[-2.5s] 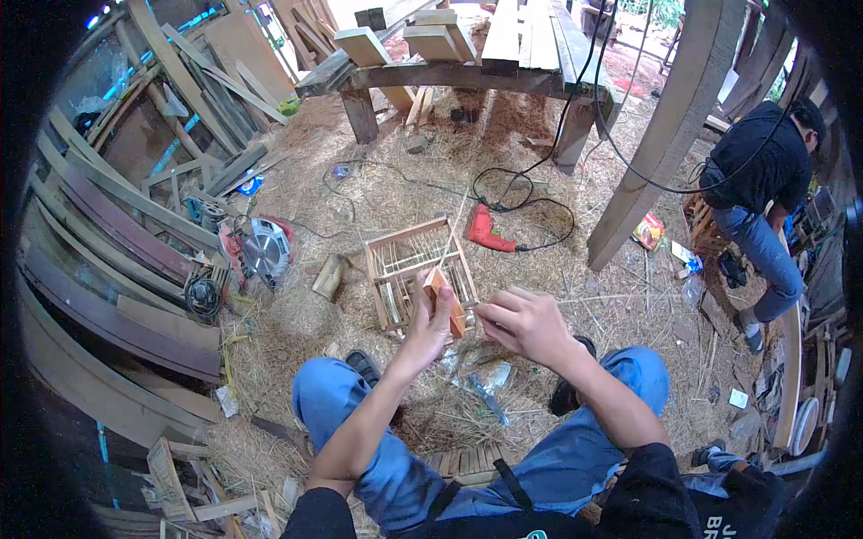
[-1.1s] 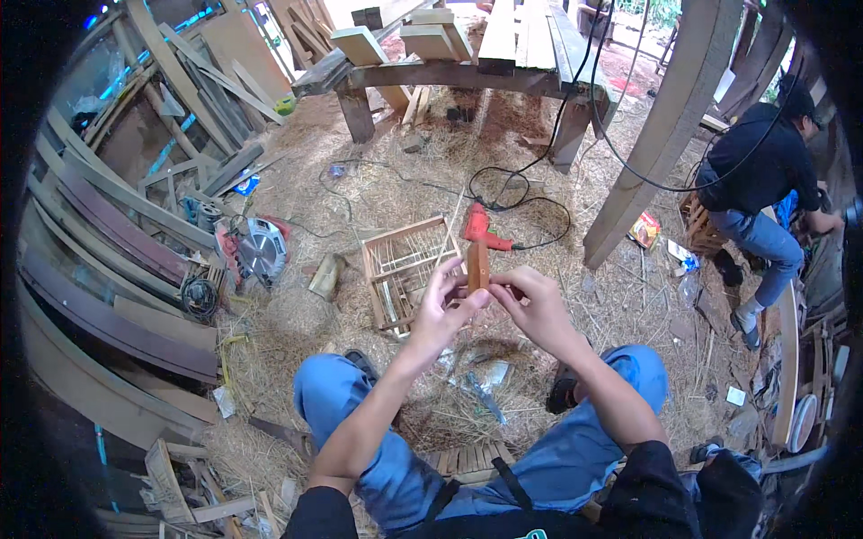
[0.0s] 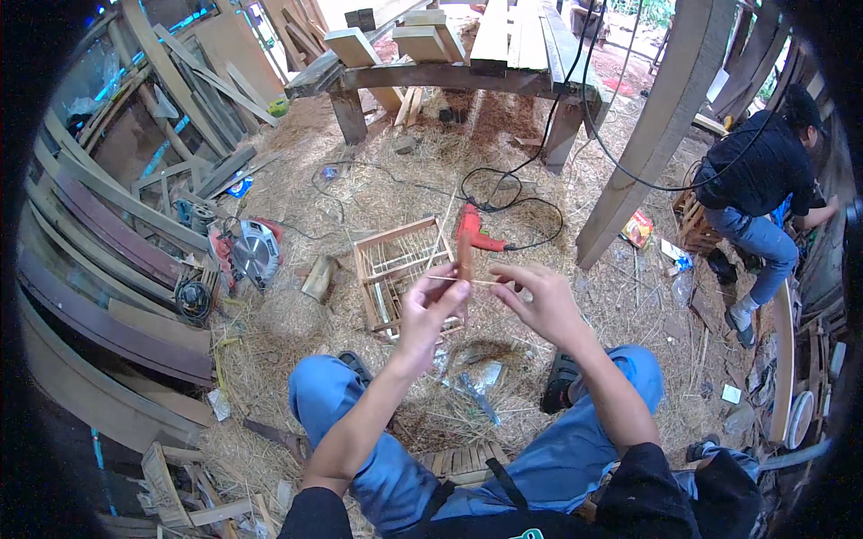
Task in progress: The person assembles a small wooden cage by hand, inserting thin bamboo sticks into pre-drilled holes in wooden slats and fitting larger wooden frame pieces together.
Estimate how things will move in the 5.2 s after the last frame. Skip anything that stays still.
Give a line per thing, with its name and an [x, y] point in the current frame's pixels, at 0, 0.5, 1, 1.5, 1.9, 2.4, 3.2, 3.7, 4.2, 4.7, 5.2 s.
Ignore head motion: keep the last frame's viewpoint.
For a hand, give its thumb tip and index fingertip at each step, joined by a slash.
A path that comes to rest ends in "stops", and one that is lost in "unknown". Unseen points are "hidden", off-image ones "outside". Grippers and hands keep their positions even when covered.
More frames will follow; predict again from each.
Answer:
small reddish wooden block: [464, 263] [468, 266] [448, 255] [455, 255] [471, 277] [457, 250] [475, 260] [467, 257] [472, 255] [495, 284] [489, 301]
thin bamboo stick: [496, 283] [492, 290] [482, 281] [484, 283] [494, 299] [480, 284] [481, 284] [476, 281] [479, 281] [478, 270] [473, 145]
left hand: [463, 286]/[454, 264] [466, 290]/[457, 270] [446, 277]/[441, 260] [448, 278]/[445, 263] [470, 306]/[466, 284] [457, 279]/[452, 261] [468, 286]/[467, 266] [459, 278]/[461, 262] [461, 277]/[463, 260] [482, 301]/[488, 287] [493, 320]/[482, 292]
right hand: [495, 289]/[496, 275] [490, 299]/[488, 288] [495, 293]/[491, 279] [495, 293]/[491, 281] [499, 307]/[495, 294] [493, 296]/[489, 284] [485, 296]/[484, 286] [482, 293]/[476, 276] [485, 295]/[486, 285] [494, 305]/[499, 294] [504, 277]/[499, 265]

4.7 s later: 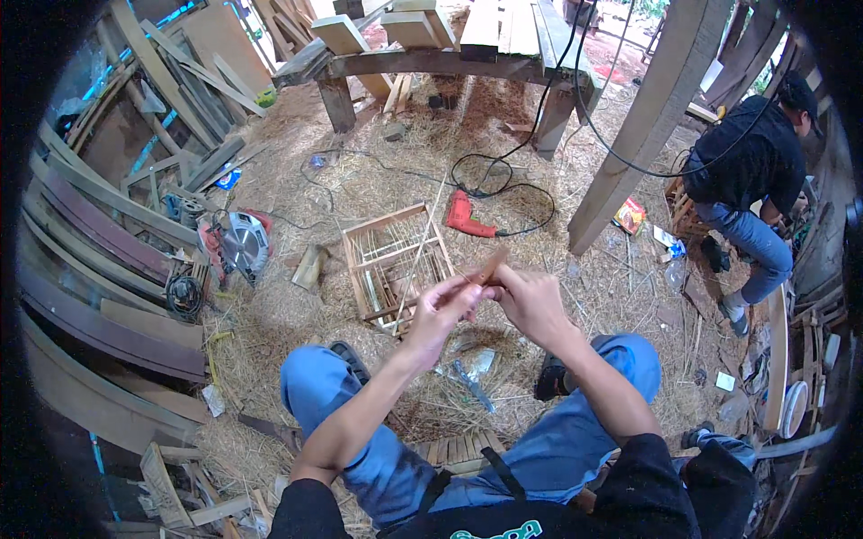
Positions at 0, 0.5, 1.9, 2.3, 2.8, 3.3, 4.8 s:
small reddish wooden block: [487, 271] [482, 288] [451, 293] [453, 323] [450, 358] [444, 385] [427, 318]
thin bamboo stick: [469, 256] [464, 129] [501, 219] [518, 317] [516, 347] [506, 374] [533, 304]
left hand: [474, 288]/[480, 274] [486, 307]/[474, 279] [462, 295]/[446, 268] [468, 309]/[460, 283] [481, 356]/[461, 335] [473, 392]/[451, 364] [442, 312]/[419, 274]
right hand: [486, 292]/[491, 281] [497, 263]/[491, 251] [514, 252]/[515, 249] [474, 331]/[471, 318] [470, 365]/[470, 356] [469, 393]/[451, 379] [476, 318]/[462, 300]

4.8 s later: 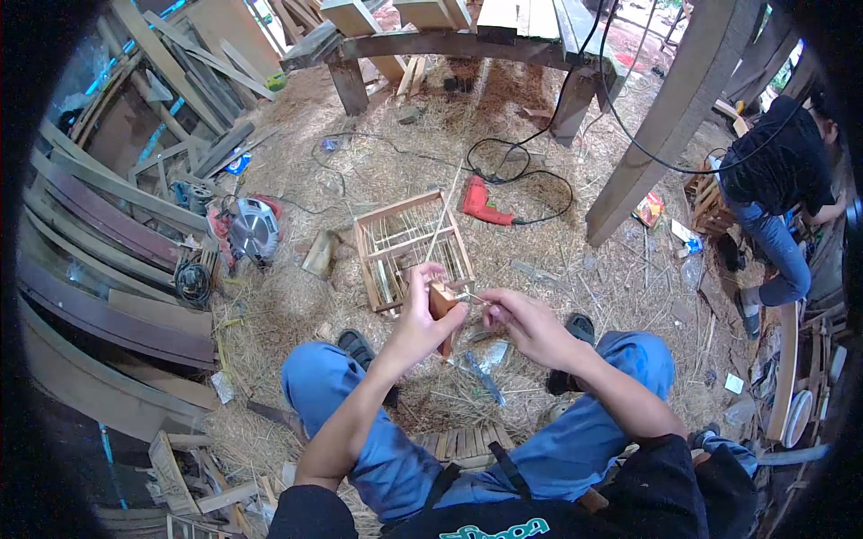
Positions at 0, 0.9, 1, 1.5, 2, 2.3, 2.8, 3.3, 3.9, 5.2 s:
small reddish wooden block: [442, 314] [401, 284] [400, 281] [389, 288] [389, 288] [389, 288] [389, 288] [393, 287] [438, 267] [490, 317]
thin bamboo stick: [553, 303] [533, 281] [527, 276] [546, 276] [576, 293] [575, 296] [564, 287] [495, 266] hidden [466, 217]
left hand: [458, 307]/[435, 267] [411, 299]/[399, 268] [413, 297]/[402, 266] [457, 293]/[448, 268] [488, 314]/[488, 304] [484, 317]/[488, 313] [476, 318]/[470, 290] [391, 302]/[374, 275] [408, 285]/[393, 259] [439, 313]/[432, 293]
right hand: [493, 315]/[479, 296] [450, 293]/[447, 283] [447, 292]/[445, 281] [468, 280]/[469, 274] [503, 309]/[500, 298] [501, 315]/[499, 305] [497, 298]/[483, 283] [416, 289]/[408, 269] [454, 271]/[452, 257] [492, 269]/[494, 260]

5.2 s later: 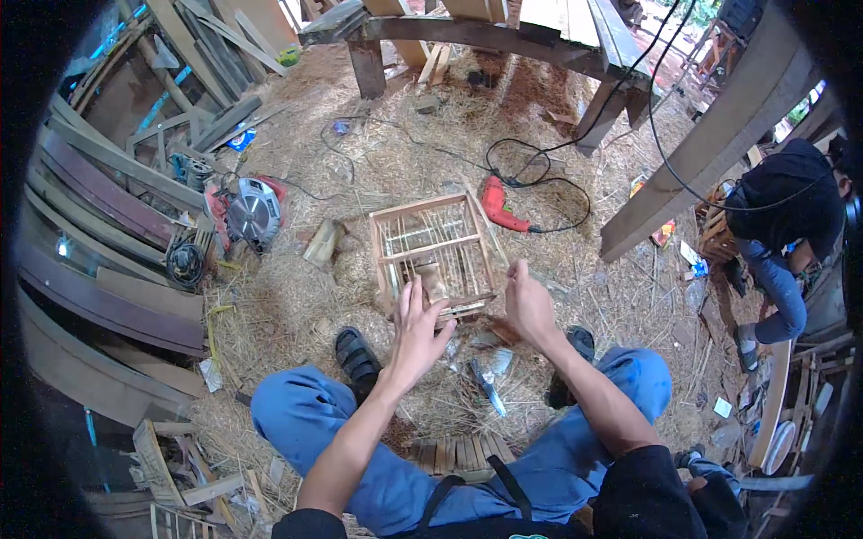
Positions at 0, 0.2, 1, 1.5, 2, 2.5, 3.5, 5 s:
thin bamboo stick: [488, 224] [512, 244] hidden hidden hidden hidden [596, 293] [595, 366]
wooden cage frame with bamboo bars: [431, 256] [431, 256] [467, 290] [504, 323] [488, 347] [482, 352] [477, 346] [474, 335]
left hand: [452, 324]/[445, 302] [464, 333]/[457, 304] [427, 291]/[361, 236] [513, 343]/[512, 311] [484, 322]/[490, 296] [469, 317]/[467, 293] [482, 323]/[482, 300] [479, 329]/[474, 303]
right hand: [511, 282]/[513, 273] [523, 299]/[528, 289] [543, 256]/[554, 220] [576, 249]/[585, 223] [565, 295]/[562, 252] [578, 300]/[568, 259] [552, 323]/[534, 288] [511, 317]/[513, 287]

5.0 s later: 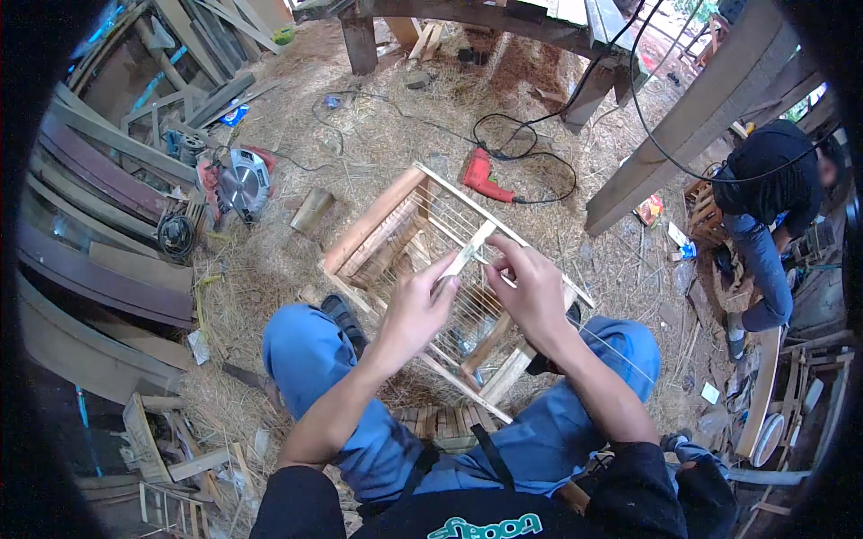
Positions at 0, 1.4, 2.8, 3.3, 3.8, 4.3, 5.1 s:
thin bamboo stick: [573, 322] [572, 322] [568, 314] [560, 319] [557, 325] [553, 321] [540, 325]
right hand: [488, 270]/[489, 239] [491, 276]/[491, 268] [485, 281]/[486, 273] [478, 267]/[481, 257] [495, 291]/[496, 281] [491, 283]/[491, 277] [472, 278]/[474, 270]

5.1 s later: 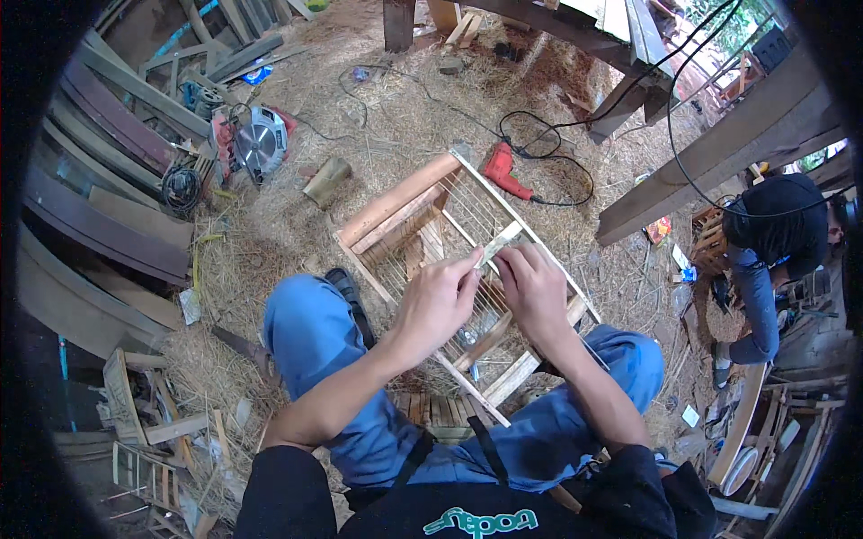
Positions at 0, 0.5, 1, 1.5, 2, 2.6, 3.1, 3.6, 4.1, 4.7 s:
thin bamboo stick: [560, 321] [547, 313] [550, 325] [532, 337] [536, 350] [518, 371] [522, 365] [535, 374] [524, 381] [524, 377]
wooden cage frame with bamboo bars: [465, 280] [461, 276] [469, 286] [470, 304] [472, 317] [468, 330] [473, 322] [481, 333] stops
left hand: [478, 275]/[480, 251] [470, 262]/[470, 243] [479, 281]/[479, 259] [488, 305]/[492, 286] [485, 312]/[488, 294] [480, 325]/[483, 311] [485, 320]/[491, 302] [490, 324]/[495, 307] [491, 338]/[497, 321] [500, 332]/[494, 314]
right hand: [498, 266]/[501, 258] [507, 274]/[512, 266] [503, 277]/[508, 270] [524, 268]/[519, 257] [510, 290]/[507, 272] [509, 305]/[500, 287] [506, 300]/[505, 285] [512, 298]/[512, 291] [542, 271]/[555, 267] [502, 280]/[512, 273]

